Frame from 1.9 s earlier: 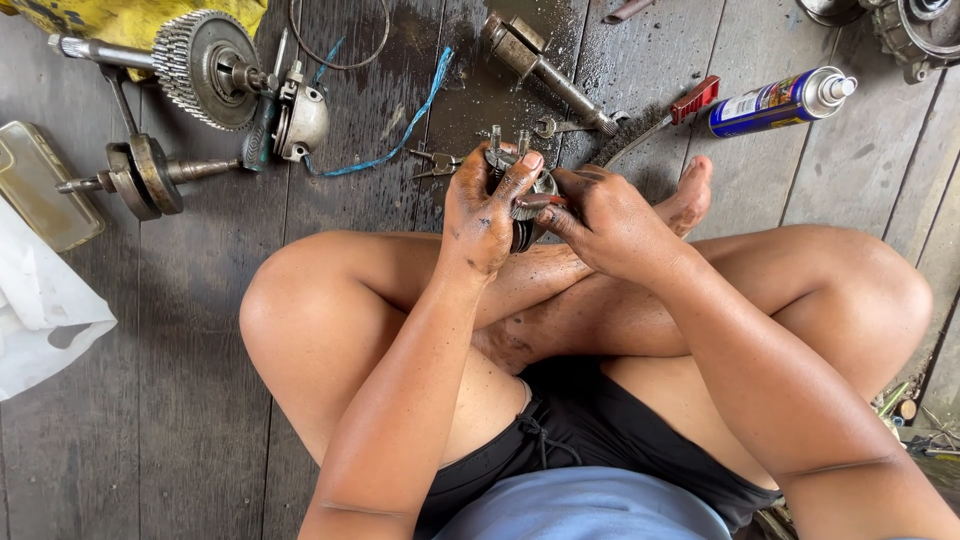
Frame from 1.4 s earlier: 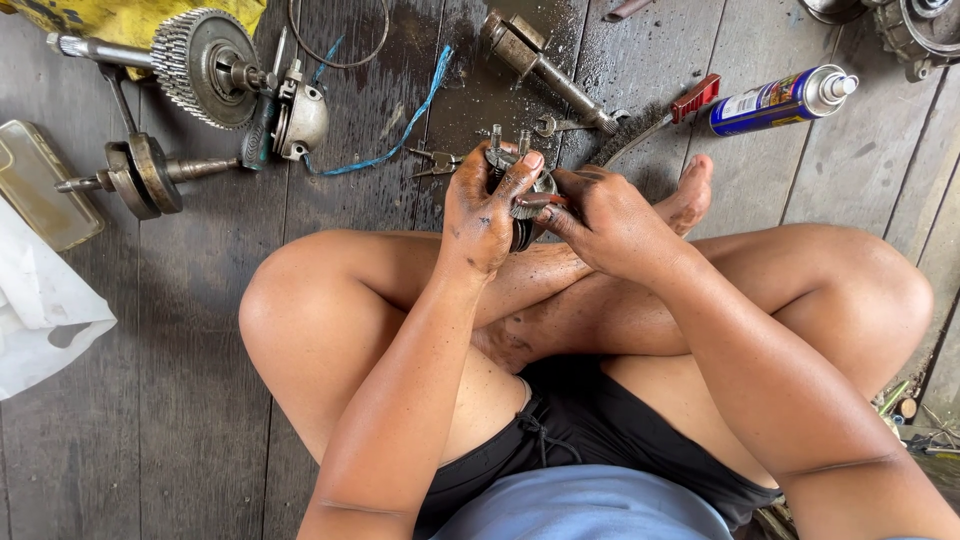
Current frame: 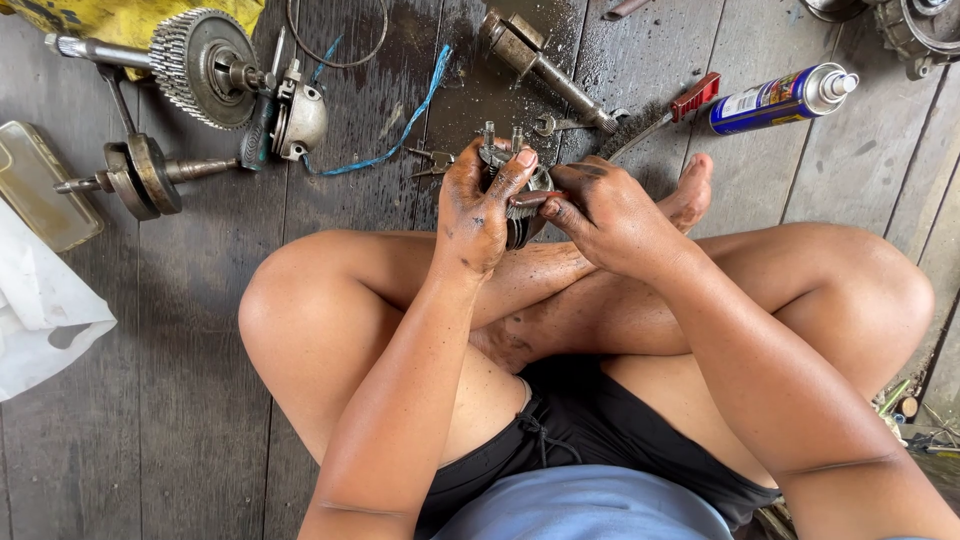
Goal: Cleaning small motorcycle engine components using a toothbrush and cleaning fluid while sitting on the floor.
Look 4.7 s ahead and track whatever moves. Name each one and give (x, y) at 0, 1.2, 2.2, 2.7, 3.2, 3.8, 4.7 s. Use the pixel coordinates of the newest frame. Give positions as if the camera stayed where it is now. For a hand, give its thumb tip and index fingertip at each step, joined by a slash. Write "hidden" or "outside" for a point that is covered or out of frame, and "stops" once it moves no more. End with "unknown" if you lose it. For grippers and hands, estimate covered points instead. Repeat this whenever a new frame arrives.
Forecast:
dirty red toothbrush: (547, 195) (549, 200) (556, 191) (555, 169) (547, 202) (554, 170) (538, 225)
left hand: (535, 152)/(532, 156) (541, 149)/(529, 158) (517, 143)/(526, 154) (511, 143)/(519, 154) (498, 138)/(513, 145) (494, 137)/(502, 149) (495, 136)/(498, 150)
right hand: (545, 197)/(565, 206) (533, 210)/(561, 217) (557, 180)/(565, 179) (563, 162)/(584, 157) (552, 188)/(578, 177) (564, 158)/(592, 157) (544, 208)/(574, 202)

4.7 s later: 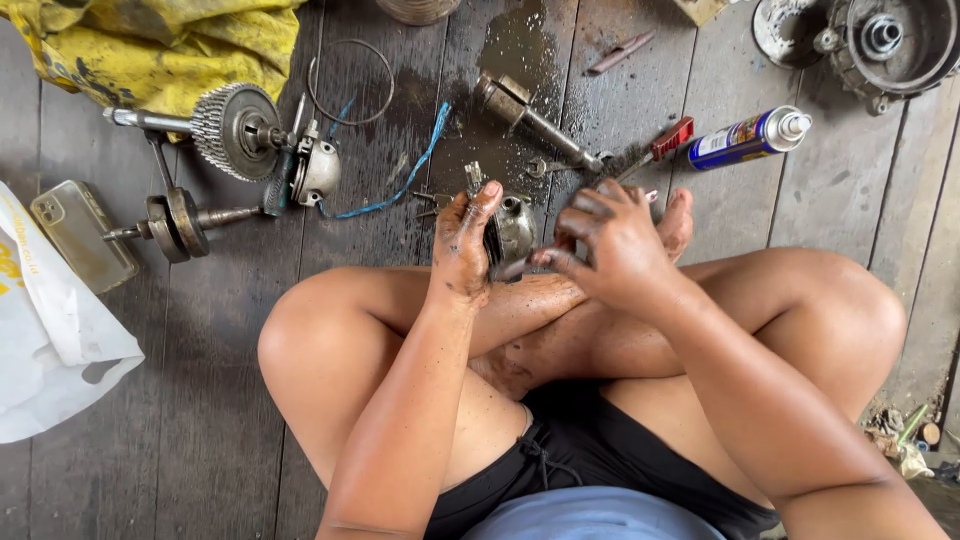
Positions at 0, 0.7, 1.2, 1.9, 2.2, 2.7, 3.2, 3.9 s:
dirty red toothbrush: (535, 262) (544, 260) (548, 234) (541, 250) (540, 255) (531, 264) (535, 259) (524, 266)
left hand: (494, 185)/(498, 197) (499, 187)/(500, 189) (485, 180)/(475, 186) (495, 187)/(495, 196) (498, 191)/(497, 197) (500, 189)/(502, 198) (510, 188)/(508, 195) (515, 189)/(512, 196)
right hand: (540, 247)/(568, 242) (550, 249)/(576, 241) (558, 222)/(587, 219) (541, 240)/(572, 227) (544, 243)/(572, 229) (527, 263)/(560, 245) (541, 248)/(571, 239) (526, 257)/(560, 247)

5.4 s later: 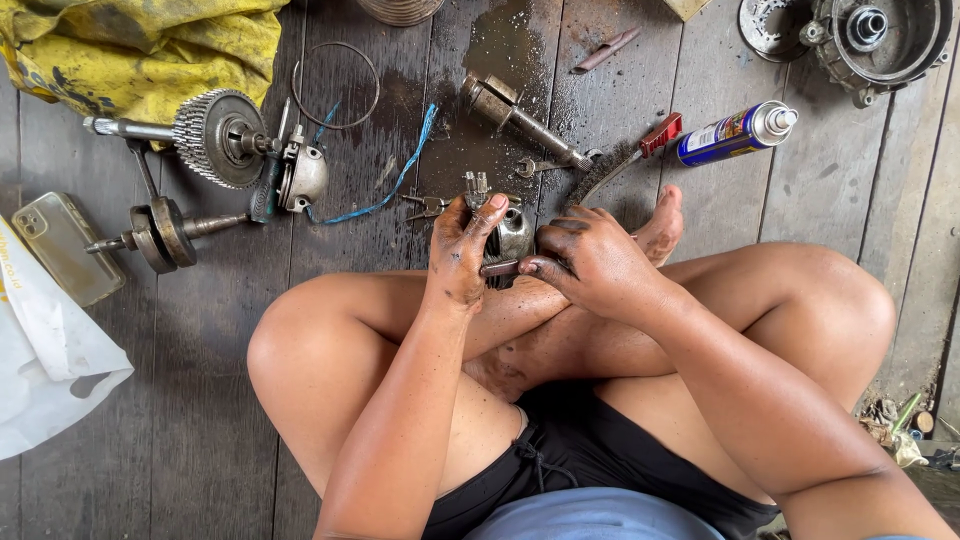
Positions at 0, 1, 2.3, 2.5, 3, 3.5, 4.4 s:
right hand: (517, 265)/(550, 260) (525, 264)/(555, 262) (529, 258)/(558, 258) (529, 255)/(559, 255) (527, 257)/(556, 260) (527, 259)/(547, 257) (527, 247)/(559, 253)

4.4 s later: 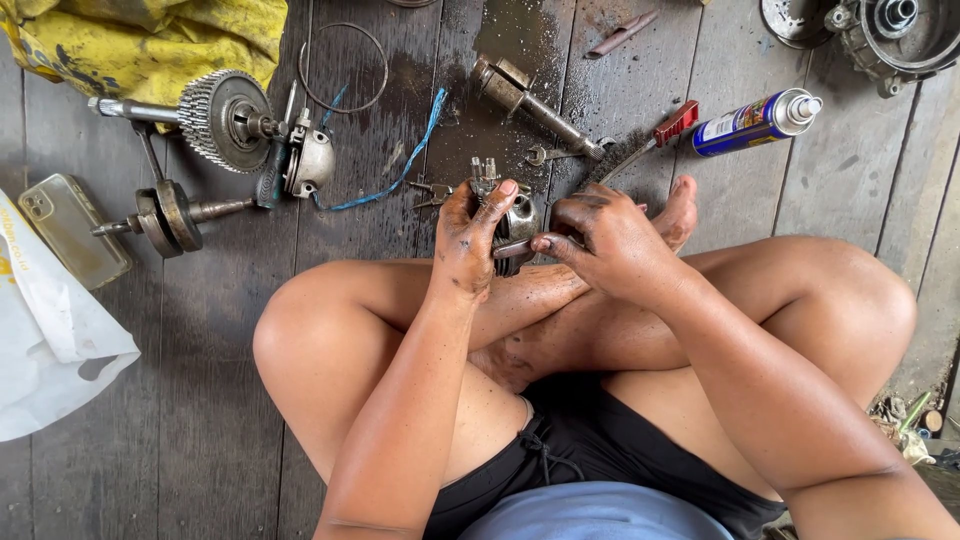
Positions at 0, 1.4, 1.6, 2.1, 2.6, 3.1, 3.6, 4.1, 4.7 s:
left hand: (512, 184)/(507, 187) (518, 178)/(512, 181) (515, 179)/(511, 183) (516, 180)/(512, 187) (518, 177)/(516, 182) (518, 177)/(513, 181) (524, 174)/(517, 187) stops

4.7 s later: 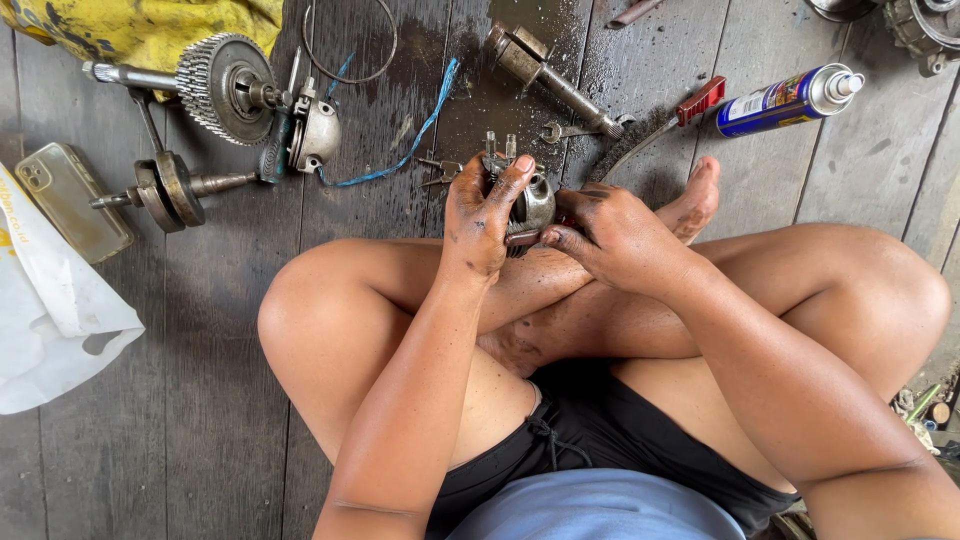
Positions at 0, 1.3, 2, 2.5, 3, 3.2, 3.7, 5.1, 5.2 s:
dirty red toothbrush: (538, 237) (545, 232) (546, 232) (549, 230) (546, 230) (546, 229) (553, 221) (546, 221) (549, 211)
left hand: (540, 155)/(529, 176) (536, 154)/(530, 170) (530, 158)/(525, 177) (534, 164)/(528, 181) (539, 165)/(527, 183) (536, 160)/(530, 174) (537, 158)/(534, 168) (513, 154)/(517, 159) (511, 150)/(516, 156)
right hand: (545, 231)/(563, 221) (551, 226)/(568, 217) (555, 227)/(578, 225) (554, 222)/(578, 224) (555, 226)/(572, 221) (557, 222)/(567, 220) (565, 221)/(565, 203) (548, 208)/(583, 222) (554, 199)/(584, 213)

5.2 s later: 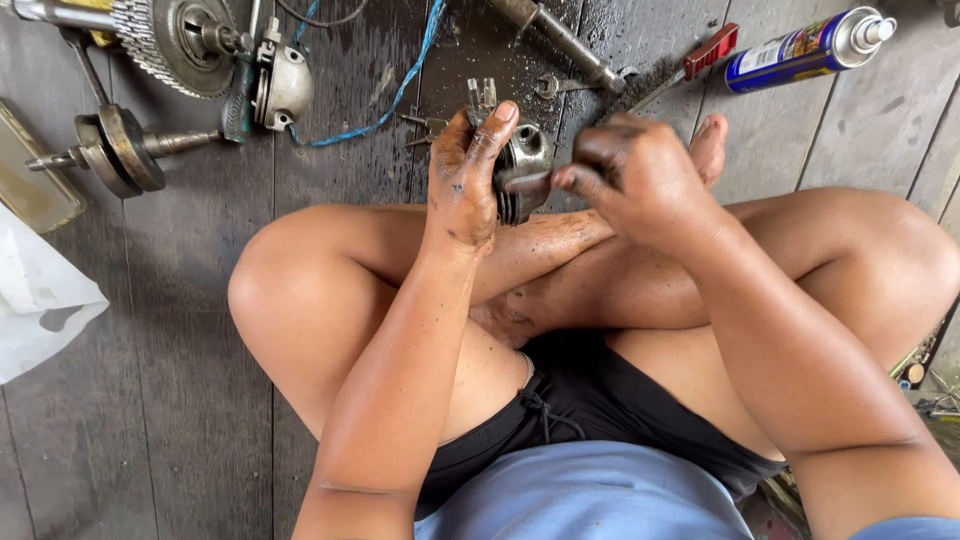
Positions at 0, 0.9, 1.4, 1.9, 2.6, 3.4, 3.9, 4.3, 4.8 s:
dirty red toothbrush: (549, 180) (557, 177) (541, 201) (551, 188) (536, 203) (536, 205) (534, 207) (534, 205) (534, 185)
right hand: (555, 166)/(586, 182) (558, 169)/(594, 182) (543, 192)/(585, 194) (554, 181)/(597, 184) (538, 198)/(575, 194) (539, 200)/(570, 195) (536, 203)/(564, 195) (539, 211)/(564, 189) (538, 194)/(573, 176)

